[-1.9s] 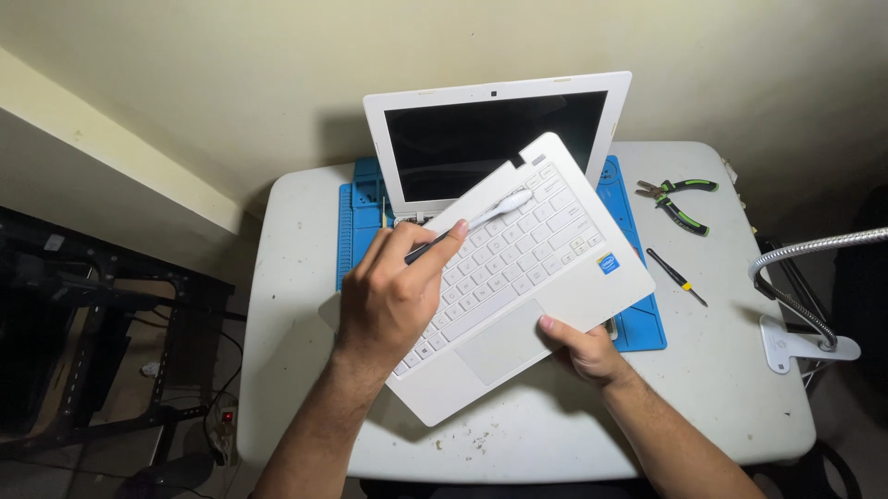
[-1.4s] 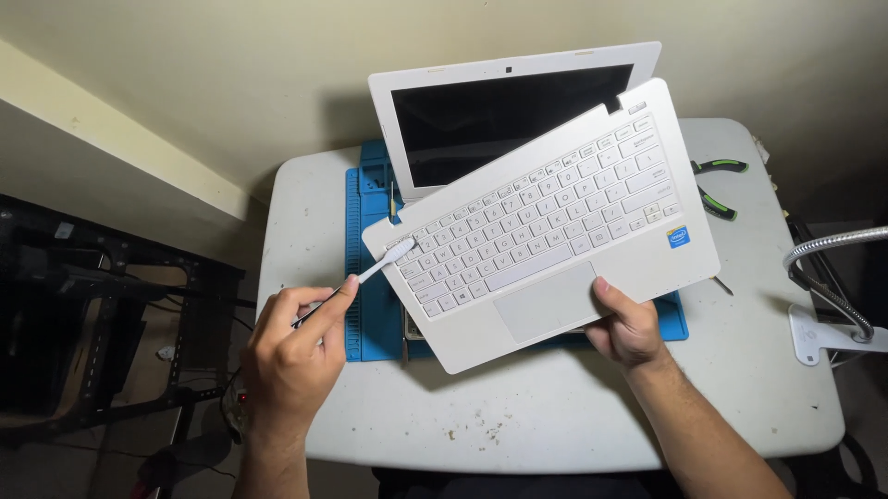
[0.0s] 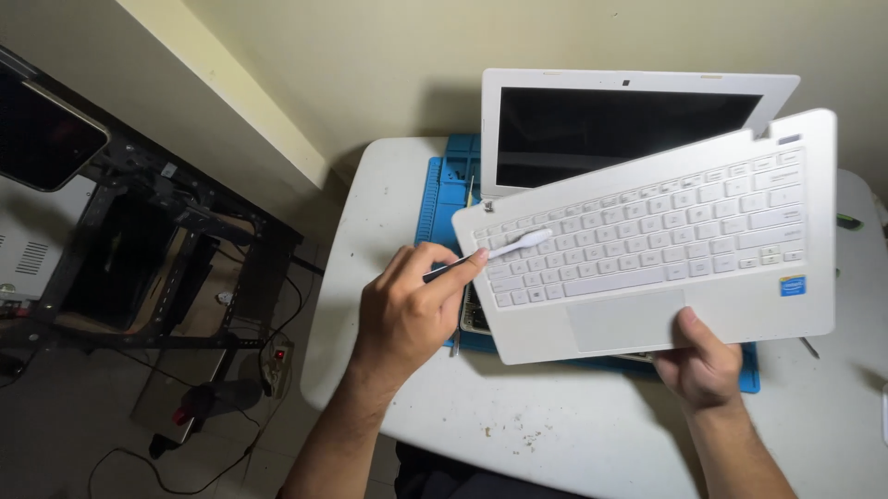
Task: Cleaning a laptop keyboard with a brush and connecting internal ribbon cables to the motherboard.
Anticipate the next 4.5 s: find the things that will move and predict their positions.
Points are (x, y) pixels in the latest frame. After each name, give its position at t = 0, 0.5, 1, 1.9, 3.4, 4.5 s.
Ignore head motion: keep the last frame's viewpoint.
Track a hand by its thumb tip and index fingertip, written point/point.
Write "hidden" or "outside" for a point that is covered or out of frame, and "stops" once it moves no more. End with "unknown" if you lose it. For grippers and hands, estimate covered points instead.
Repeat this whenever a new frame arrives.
white and black toothbrush: (484, 256) (601, 228) (475, 271) (576, 251) (477, 278) (509, 289)
white laptop keyboard panel: (649, 247) (571, 278) (629, 248) (598, 272) (649, 245) (649, 247)
left hand: (455, 268)/(481, 255) (562, 243)/(595, 230) (446, 282)/(476, 271) (541, 265)/(572, 255) (446, 296)/(479, 284) (477, 304)/(509, 294)
right hand: (688, 307)/(698, 259) (618, 329)/(611, 342) (694, 302)/(702, 262) (666, 310)/(662, 284) (705, 301)/(726, 259) (704, 303)/(730, 264)

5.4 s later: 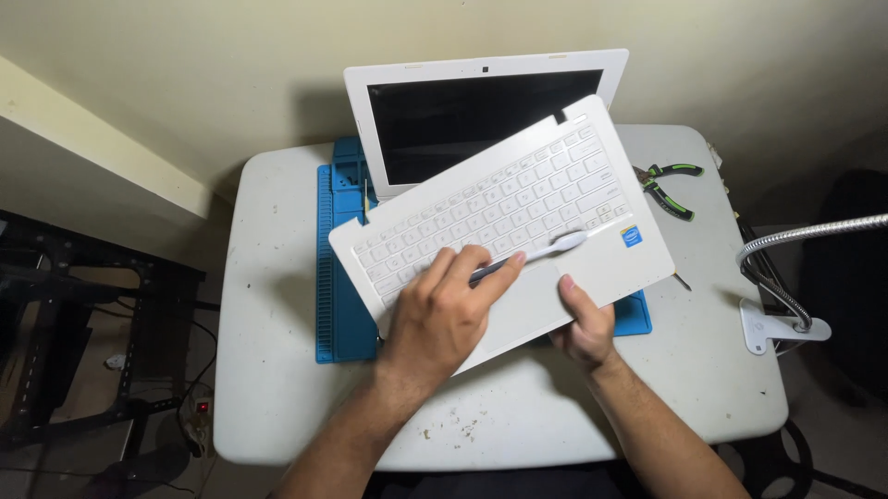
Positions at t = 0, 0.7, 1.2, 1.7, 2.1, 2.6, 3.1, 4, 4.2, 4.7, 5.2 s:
white and black toothbrush: (523, 259) (297, 307) (256, 439) (333, 473) (341, 477) (351, 482) (342, 468) (440, 281) (383, 249) (421, 260) (372, 258)
white laptop keyboard panel: (504, 238) (512, 355) (502, 426) (522, 422) (529, 421) (527, 415) (512, 411) (507, 405) stops
left hand: (473, 275)/(519, 257) (307, 376)/(333, 319) (319, 445)/(324, 446) (376, 480)/(364, 487) (370, 489)/outside (392, 464)/(379, 480) (363, 473)/(370, 473) (404, 291)/(430, 282) (365, 271)/(387, 261) (390, 272)/(411, 264) (355, 282)/(375, 269)
right hand: (567, 280)/(574, 240) (588, 360)/(545, 315) (635, 400)/(598, 379) (617, 386)/(613, 379) (620, 386)/(623, 382) (619, 376)/(627, 373) (604, 367)/(606, 365) (564, 274)/(557, 254) (551, 275)/(544, 255) (519, 296)/(507, 264) (485, 291)/(473, 246)

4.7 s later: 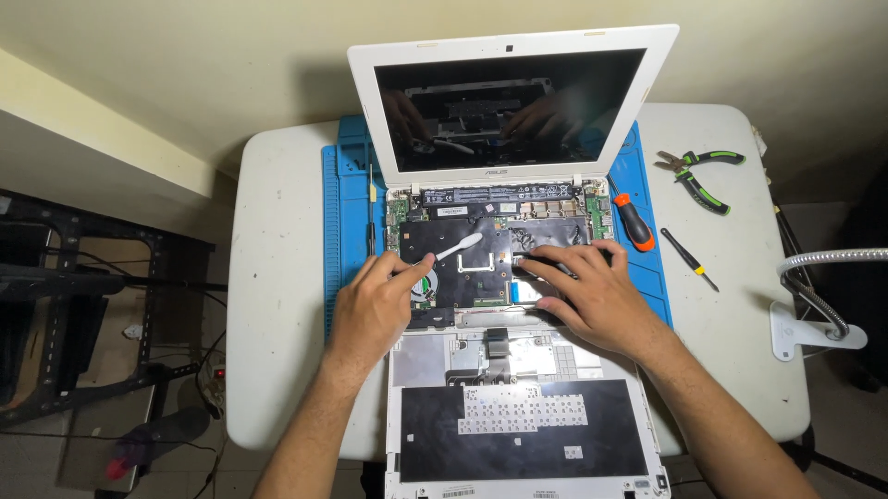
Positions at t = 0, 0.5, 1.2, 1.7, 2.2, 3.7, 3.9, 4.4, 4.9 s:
white and black toothbrush: (431, 259) (379, 256) (414, 281) (344, 240) (353, 225) (505, 179) (439, 188) (409, 189) (379, 205)
left hand: (399, 271)/(421, 263) (362, 282)/(383, 268) (379, 301)/(401, 288) (325, 270)/(343, 251) (342, 254)/(357, 235) (472, 190)/(497, 191) (408, 199)/(434, 202) (370, 200)/(395, 201) (346, 215)/(370, 213)
right hand: (534, 300)/(523, 264) (499, 294)/(487, 244) (504, 284)/(487, 247) stops

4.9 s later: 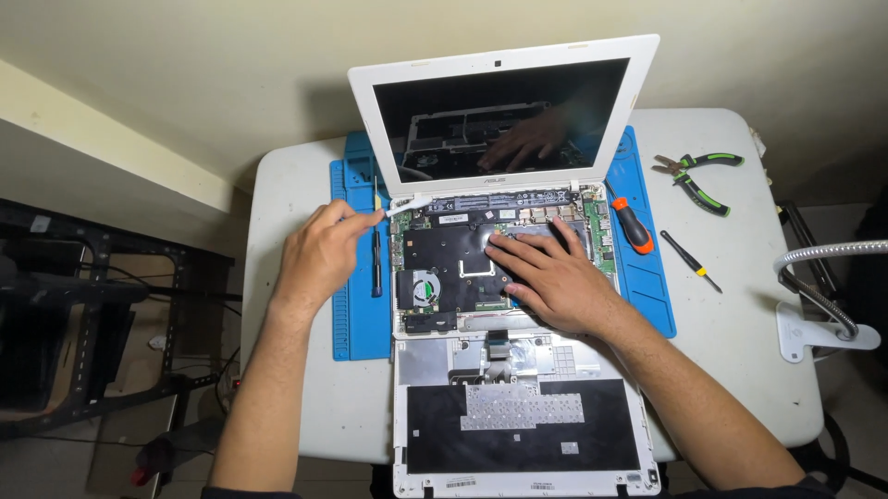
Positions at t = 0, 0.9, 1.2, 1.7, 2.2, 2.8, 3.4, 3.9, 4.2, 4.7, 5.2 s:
white and black toothbrush: (382, 215) (366, 294) (368, 296) (342, 284) (394, 256) (390, 277) (476, 323) (510, 250) (529, 248) (530, 255) (545, 266)
small black tape strip: (405, 288) (405, 288) (405, 288) (405, 288) (388, 274) (374, 298) (455, 321) (388, 299) (395, 296) stops
left hand: (351, 225)/(373, 223) (335, 311)/(362, 306) (334, 318)/(362, 310) (349, 307)/(344, 283) (396, 281)/(380, 273) (375, 302)/(371, 301) (447, 346)/(447, 342) (385, 301)/(378, 286) (390, 294)/(375, 279) (386, 289)/(366, 282) (390, 289)/(366, 282)
right hand: (505, 286)/(489, 251) (505, 285)/(488, 252) (504, 286)/(488, 251) (504, 286)/(488, 252) (503, 287)/(485, 251) (504, 287)/(488, 249) (469, 328)/(449, 328) (517, 256)/(510, 274) (535, 256)/(532, 244) (528, 265)/(522, 244) (449, 290)/(426, 272)

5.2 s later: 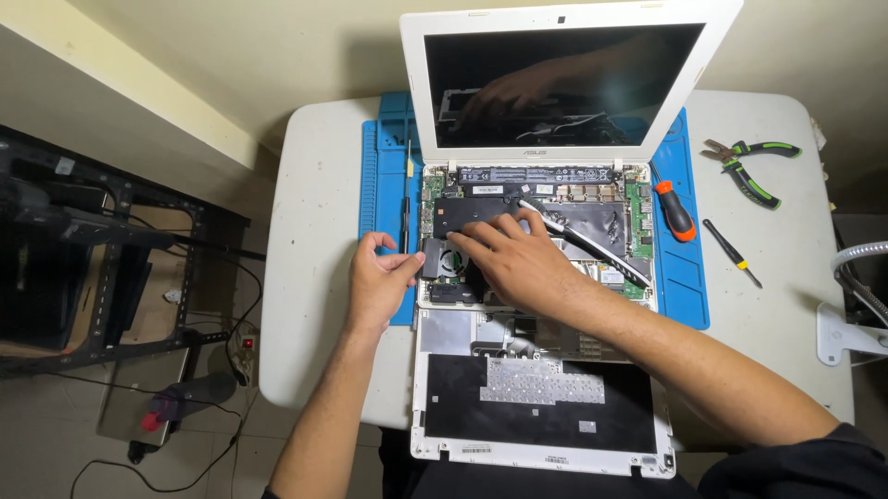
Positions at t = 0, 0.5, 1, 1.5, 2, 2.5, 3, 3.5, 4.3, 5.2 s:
left hand: (419, 254)/(395, 246) (421, 259)/(408, 258) (432, 269)/(420, 249) (434, 259)/(428, 240) (415, 254)/(401, 243) (412, 243)/(387, 234) (419, 244)/(389, 232) (419, 245)/(388, 232) (420, 249)/(397, 235) (421, 246)/(401, 238)
right hand: (481, 259)/(459, 239) (476, 264)/(443, 244) (472, 269)/(440, 244) (467, 265)/(441, 242) (467, 257)/(453, 239) (472, 256)/(459, 240) (470, 252)/(456, 237) (469, 254)/(449, 238) (468, 261)/(444, 241) (440, 275)/(442, 237)

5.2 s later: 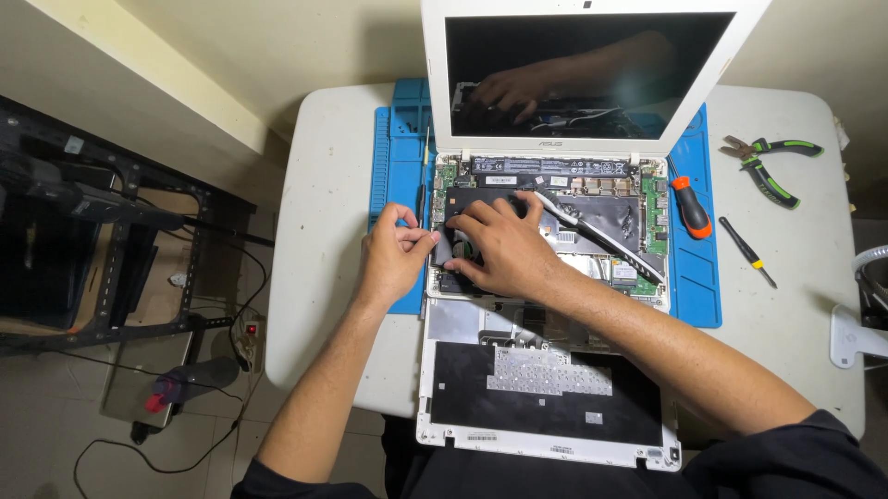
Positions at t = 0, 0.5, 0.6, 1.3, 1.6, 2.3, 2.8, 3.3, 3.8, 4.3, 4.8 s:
white and black toothbrush: (598, 237) (598, 237) (598, 237) (598, 237) (598, 237) (598, 237) (598, 237) (598, 237) (598, 237) (581, 226) (546, 267)
left hand: (433, 235)/(413, 226) (436, 267)/(426, 238) (436, 267)/(428, 238) (437, 270)/(433, 247) (441, 263)/(440, 244) (442, 229)/(444, 226) (451, 237)/(454, 233) (425, 236)/(425, 229) (440, 259)/(437, 246) (414, 262)/(409, 248) (530, 330)/(513, 280)
right hand: (451, 265)/(455, 227) (451, 268)/(455, 228) (451, 268)/(455, 229) (460, 247)/(458, 224) (466, 247)/(465, 226) (481, 244)/(479, 225) (478, 252)/(475, 235) (476, 256)/(462, 233) (478, 254)/(457, 232) (567, 241)/(576, 209) (530, 291)/(550, 266)

